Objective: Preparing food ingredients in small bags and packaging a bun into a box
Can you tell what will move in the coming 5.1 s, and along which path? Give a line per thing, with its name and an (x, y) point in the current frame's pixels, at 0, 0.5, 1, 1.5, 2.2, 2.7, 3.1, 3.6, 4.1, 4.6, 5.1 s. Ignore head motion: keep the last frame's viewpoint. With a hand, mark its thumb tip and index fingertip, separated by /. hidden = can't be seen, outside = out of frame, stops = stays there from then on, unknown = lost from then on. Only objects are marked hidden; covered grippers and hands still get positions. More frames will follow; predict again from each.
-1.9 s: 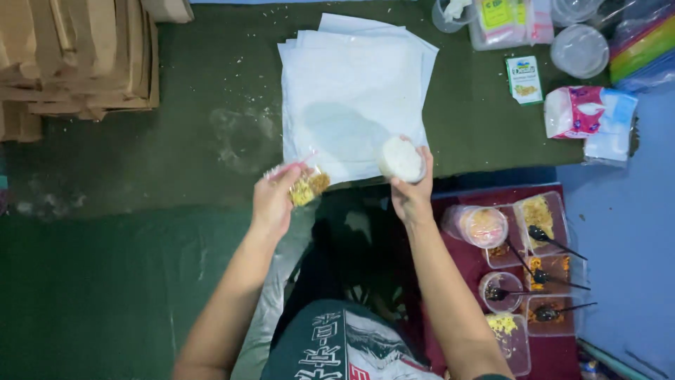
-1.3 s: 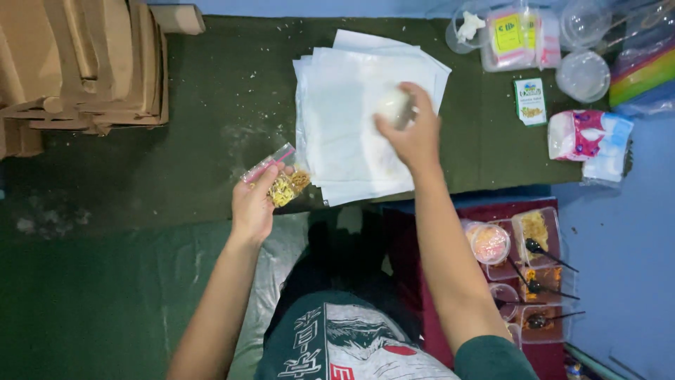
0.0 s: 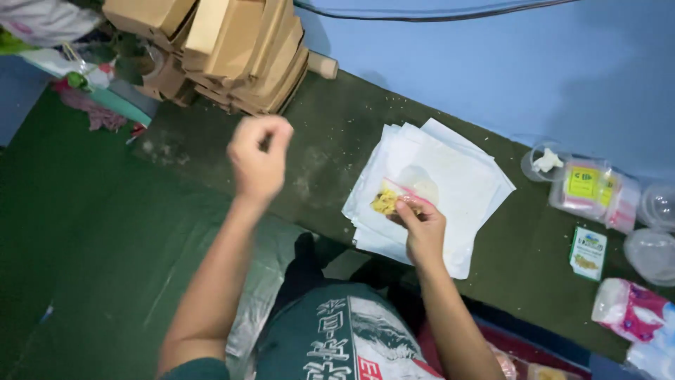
small zip bag of toppings: (397, 199) (395, 190) (422, 196) (417, 199) (342, 153) (331, 146) stops
brown cardboard clamshell box: (224, 37) (217, 15) (254, 75) (315, 142) (307, 142) stops
left hand: (287, 124)/(288, 130) (179, 34)/(177, 26) (226, 117)/(208, 111) (274, 158)/(272, 152) (269, 155)/(265, 153) (267, 157)/(259, 152) (306, 165)/(311, 160) (345, 164)/(347, 149) (341, 183)/(350, 158) (338, 185)/(348, 160) (318, 161)/(330, 146)
right hand: (398, 204)/(402, 201) (395, 196)/(398, 197) (424, 198)/(430, 198) (421, 202)/(425, 203) (338, 150)/(341, 149) (358, 155)/(360, 147) (343, 188)/(356, 176) (343, 193)/(354, 180) (342, 187)/(355, 169) (325, 205)/(348, 176) (329, 176)/(347, 154)

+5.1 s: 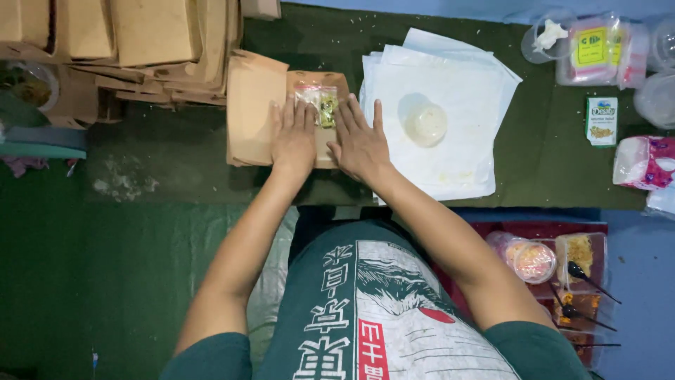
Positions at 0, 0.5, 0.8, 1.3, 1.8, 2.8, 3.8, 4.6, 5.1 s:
left hand: (307, 130)/(311, 107) (313, 133)/(317, 107) (313, 133)/(317, 111) (385, 175)/(388, 165) (409, 166)/(405, 139) (421, 156)/(408, 114) (433, 145)/(430, 104) (432, 147)/(430, 99) (434, 147)/(432, 104)
right hand: (327, 144)/(336, 111) (318, 137)/(323, 106) (330, 151)/(335, 119) (413, 148)/(460, 109) (416, 146)/(438, 112) (416, 141)/(442, 101) (417, 153)/(429, 117) (423, 148)/(442, 111) (435, 141)/(464, 106)

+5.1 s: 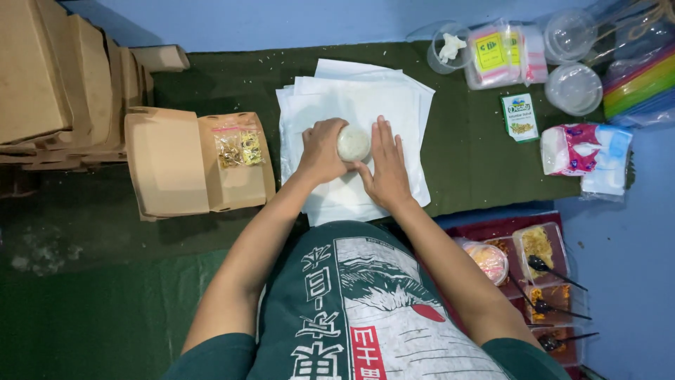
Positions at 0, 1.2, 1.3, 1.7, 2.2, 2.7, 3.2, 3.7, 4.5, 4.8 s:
clear plastic cup: (353, 144) (348, 137) (349, 137) (368, 143) (461, 158) stops
white wrapping paper sheet: (354, 147) (354, 147) (354, 147) (354, 147) (354, 147) (354, 147) (352, 144) (351, 140) (351, 132) (350, 130)
left hand: (357, 168)/(347, 127) (358, 162)/(339, 118) (361, 163)/(342, 117) (386, 163)/(363, 129) (346, 215)/(347, 191) (334, 206)/(337, 193) (327, 196)/(323, 202) (331, 189)/(323, 184) (334, 173)/(327, 167) (334, 162)/(330, 154)
right hand: (355, 162)/(373, 125) (360, 161)/(368, 127) (365, 158)/(367, 128) (378, 161)/(384, 134) (463, 167)/(462, 166) (443, 182)/(448, 189) (361, 203)/(364, 187) (371, 185)/(369, 181) (363, 183)/(367, 165) (359, 165)/(360, 164)

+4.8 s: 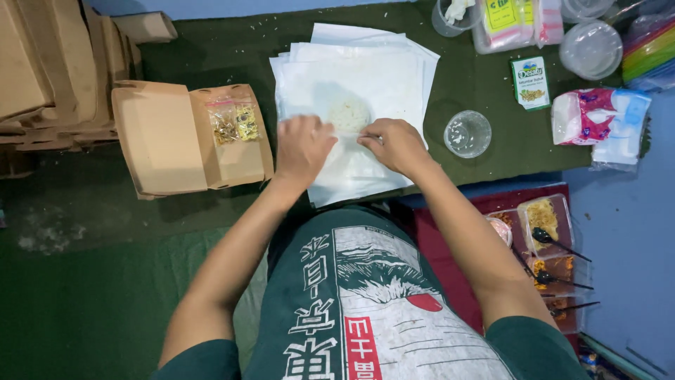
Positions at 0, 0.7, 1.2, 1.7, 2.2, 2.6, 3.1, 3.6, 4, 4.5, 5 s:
white wrapping paper sheet: (350, 103) (351, 98) (354, 104) (355, 104) (352, 127) (350, 122) (354, 122) (353, 121) (350, 120) (346, 122) (344, 122)
left hand: (334, 137)/(329, 129) (345, 122)/(336, 99) (340, 107)/(334, 105) (332, 80)/(332, 61) (337, 113)/(337, 114) (340, 121)/(337, 120) (351, 98)/(362, 99) (342, 98)/(345, 94) (317, 112)/(318, 104) (317, 102)/(313, 99) (322, 113)/(303, 113)
right hand: (360, 140)/(361, 139) (352, 112)/(361, 111) (346, 143)/(346, 113) (347, 145)/(352, 109) (354, 132)/(355, 113) (349, 134)/(348, 101) (348, 137)/(351, 106) (351, 137)/(353, 109) (351, 138)/(353, 109) (350, 137)/(352, 115) (350, 135)/(345, 110)

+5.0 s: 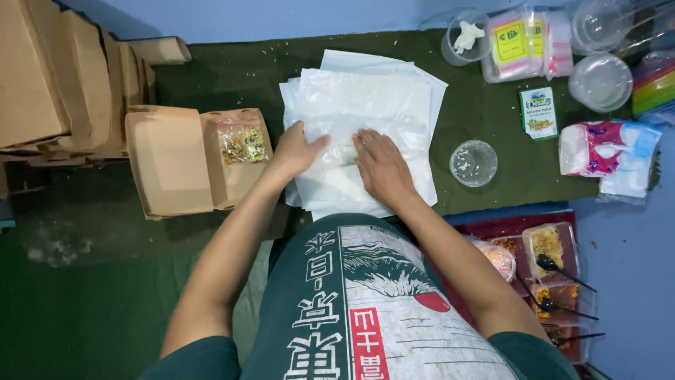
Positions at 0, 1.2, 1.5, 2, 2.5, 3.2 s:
white wrapping paper sheet: (351, 145) (358, 144) (356, 145) (363, 143) (376, 140) (373, 139)
left hand: (329, 138)/(311, 135) (366, 163)/(369, 159) (369, 171)/(367, 170) (359, 148)/(356, 129) (357, 150)/(360, 125) (356, 149)/(360, 123)
right hand: (356, 161)/(353, 137) (355, 131)/(356, 128) (358, 124)/(356, 128) (365, 122)/(368, 121) (393, 130)/(398, 120) (385, 133)/(391, 126)

